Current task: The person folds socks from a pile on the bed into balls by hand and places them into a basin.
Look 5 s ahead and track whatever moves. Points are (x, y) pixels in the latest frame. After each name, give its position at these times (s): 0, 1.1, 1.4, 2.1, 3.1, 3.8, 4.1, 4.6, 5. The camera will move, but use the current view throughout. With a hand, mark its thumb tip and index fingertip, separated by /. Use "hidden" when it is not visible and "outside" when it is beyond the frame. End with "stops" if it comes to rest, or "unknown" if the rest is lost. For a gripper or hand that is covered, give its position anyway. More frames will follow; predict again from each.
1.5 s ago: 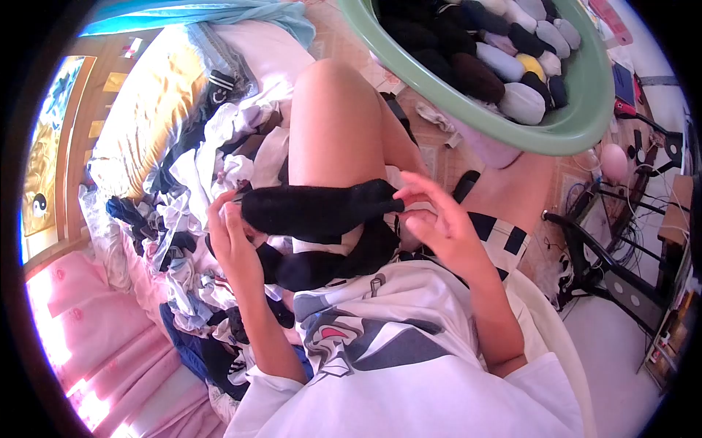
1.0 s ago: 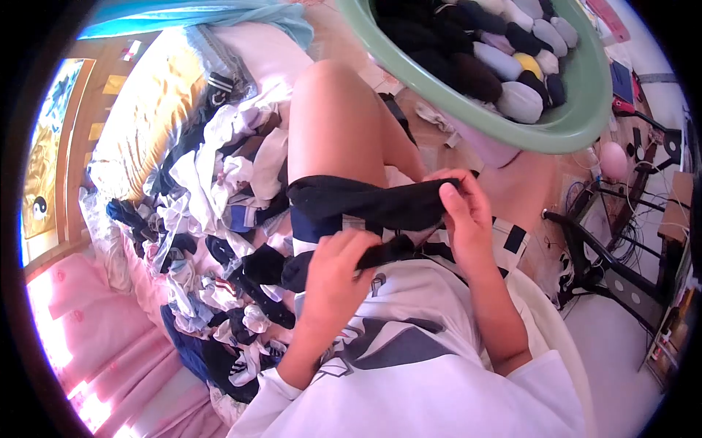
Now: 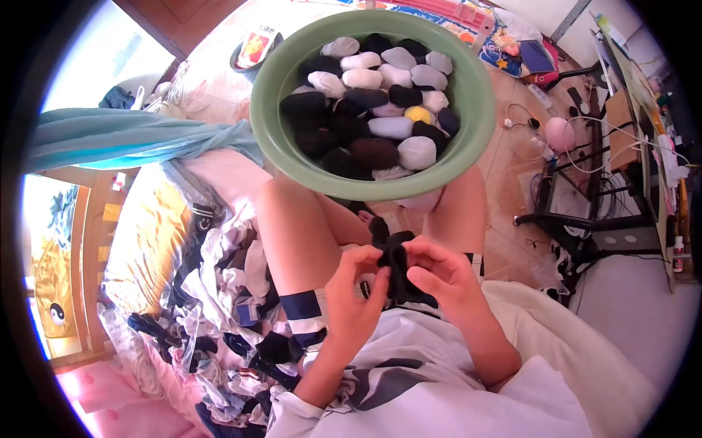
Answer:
pair of black socks: (397, 266) (375, 256) (370, 247) (379, 259) (376, 243) (374, 252) (375, 260) (362, 255) (366, 259)
left hand: (387, 269)/(376, 252) (360, 265)/(367, 248) (369, 266)/(360, 246) (346, 258)/(350, 245) (366, 264)/(353, 237) (352, 254)/(348, 233) (347, 261)/(360, 241) (382, 271)/(355, 238) (382, 283)/(358, 246)
right hand: (410, 274)/(399, 253) (405, 257)/(409, 239) (381, 267)/(391, 242) (412, 247)/(413, 236) (387, 270)/(387, 243) (407, 261)/(409, 247) (404, 249)/(408, 244) (383, 262)/(392, 232) (389, 274)/(383, 243)

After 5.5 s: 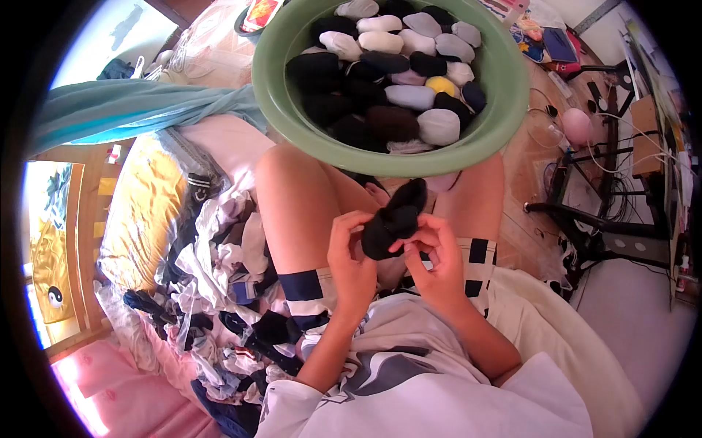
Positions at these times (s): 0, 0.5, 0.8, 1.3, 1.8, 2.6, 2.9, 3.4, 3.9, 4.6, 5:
pair of black socks: (391, 224) (388, 226) (391, 228) (386, 251) (381, 254) (390, 239) (386, 250) (359, 258) (366, 255) (492, 68) (467, 69)
left hand: (382, 243)/(373, 222) (383, 244)/(365, 221) (372, 233)/(368, 218) (339, 236)/(359, 221) (402, 267)/(377, 232) (380, 240)/(375, 216) (355, 236)/(367, 222) (354, 248)/(350, 231) (352, 241)/(350, 237) (398, 234)/(402, 237) (409, 258)/(406, 255)
right hand: (404, 250)/(413, 225) (410, 243)/(421, 222) (411, 240)/(422, 231) (426, 236)/(430, 225) (393, 248)/(404, 215) (411, 244)/(415, 227) (422, 231)/(428, 227) (378, 260)/(384, 254) (374, 276)/(378, 242) (508, 88)/(519, 59) (485, 74)/(478, 55)

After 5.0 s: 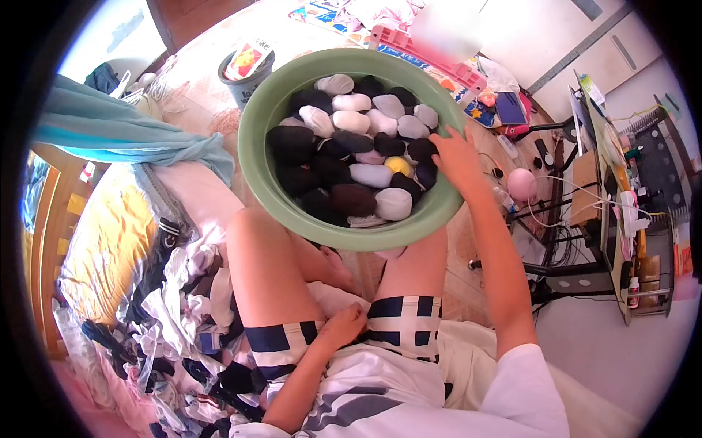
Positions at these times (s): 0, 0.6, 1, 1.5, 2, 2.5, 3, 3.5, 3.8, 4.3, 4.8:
blue sock with white stripes: (209, 342) (209, 342) (209, 342) (209, 342) (197, 324) (177, 345) stops
grey ribbed sock: hidden hidden hidden hidden (186, 355) (186, 355) (204, 357) (205, 341) stops
black ankle sock: (236, 378) (236, 378) (236, 378) (236, 378) (236, 378) (236, 378) (236, 378) (236, 378) (236, 377) (228, 350) (231, 371)
left hand: (364, 315)/(361, 314) (375, 345)/(366, 315) (373, 344)/(373, 321) (372, 347)/(371, 325) (375, 340)/(374, 318) (369, 347)/(368, 328) (370, 338)/(369, 318) (370, 339)/(370, 322) stops
right hand: (437, 155)/(433, 139) (449, 153)/(438, 132) (239, 322)/(234, 323) (220, 351)/(204, 346) (203, 305)/(192, 287) (215, 369)/(206, 366) (196, 350)/(192, 350) (216, 375)/(206, 374) (217, 372)/(209, 371) (201, 330)/(196, 335) (188, 344)/(189, 352)

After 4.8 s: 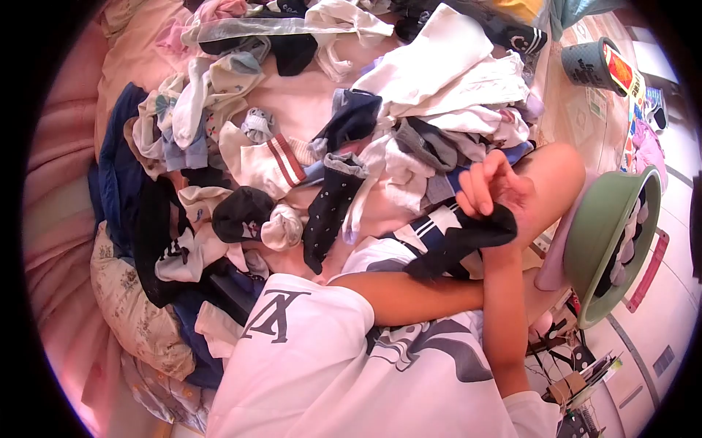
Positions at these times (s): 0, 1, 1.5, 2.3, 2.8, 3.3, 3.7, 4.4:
black ankle sock: (466, 239) (418, 209) stops
black polka-dot sock: (330, 211) (341, 246) (307, 253) (307, 253) hidden hidden hidden hidden
white sock with red stripes: (263, 163) (263, 163) (262, 176) (334, 193) (354, 174) stops
charcoal sock with pink motif: (242, 215) (242, 215) (242, 215) (242, 215) (231, 221) (288, 249) (293, 251) (305, 256)
left hand: (495, 314)/(499, 303) (487, 319)/(490, 310) (483, 324)/(485, 316) (473, 320)/(474, 313) (223, 281)/(223, 282) (192, 253)/(170, 250) (194, 254)/(169, 249) (192, 250)/(167, 245)
right hand: (515, 174)/(490, 168) (347, 208)/(362, 204) (285, 228)/(276, 216) (364, 156)/(382, 166) (252, 234)/(229, 212) (296, 255)/(292, 247) (226, 228)/(209, 206) (217, 249)/(208, 241)

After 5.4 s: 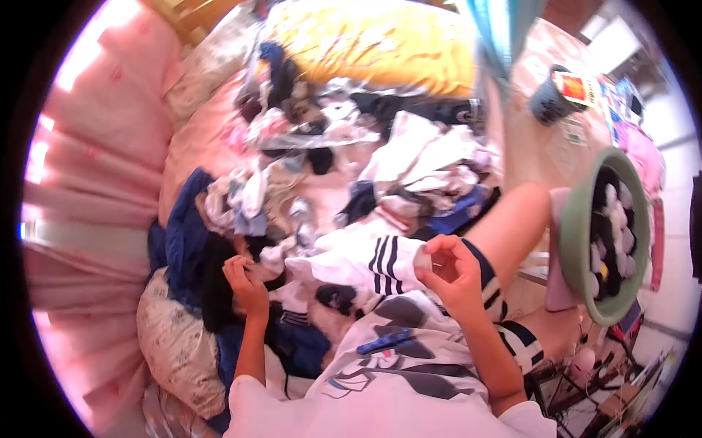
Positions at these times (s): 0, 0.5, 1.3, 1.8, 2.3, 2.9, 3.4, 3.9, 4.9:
white sock with black stripes: (356, 264) (594, 319) (573, 405) (555, 366) (551, 350) (558, 358) (553, 353) (547, 351) (544, 354)
left hand: (244, 265)/(247, 262) (596, 363)/(599, 350) (598, 385)/(594, 384) (553, 362)/(559, 357) (548, 350)/(554, 344) (561, 361)/(568, 348) (555, 347)/(564, 343) (548, 340)/(556, 334) (546, 361)/(561, 350)
right hand: (416, 276)/(428, 251) (593, 364)/(606, 358) (568, 427)/(572, 419) (555, 372)/(565, 375) (554, 363)/(558, 364) (559, 366)/(564, 367) (549, 363)/(558, 366) (548, 363)/(552, 363) (542, 360)/(552, 363)

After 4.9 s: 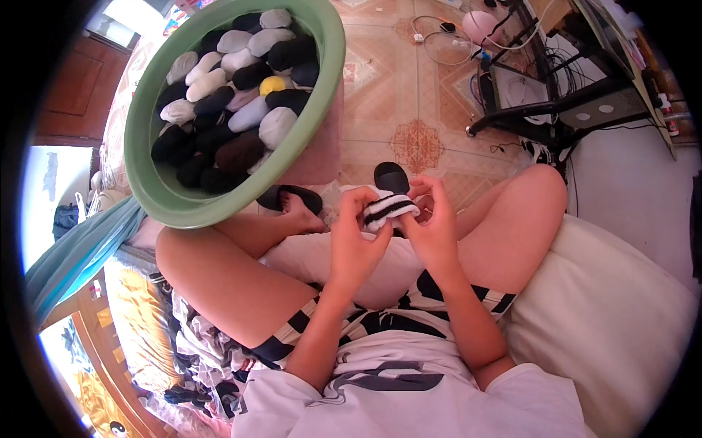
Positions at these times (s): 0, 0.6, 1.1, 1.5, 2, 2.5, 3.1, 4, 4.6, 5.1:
white sock with black stripes: (388, 209) (381, 198) (386, 211) (390, 209) (383, 205) (386, 205) (381, 207) (420, 217) (404, 213) (378, 210)
left hand: (393, 222)/(373, 194) (365, 205)/(356, 186) (351, 198)/(354, 184) (401, 225)/(378, 194) (370, 210)/(351, 189) (365, 206)/(342, 183) (388, 222)/(363, 193) (409, 240)/(408, 225) (385, 222)/(377, 207) (360, 217)/(345, 201)
right hand: (401, 209)/(413, 183) (401, 209)/(414, 179) (433, 207)/(419, 182) (399, 209)/(417, 182) (398, 217)/(410, 189) (403, 212)/(410, 185) (391, 211)/(410, 181) (428, 207)/(442, 192) (418, 216)/(435, 188) (396, 213)/(398, 193)

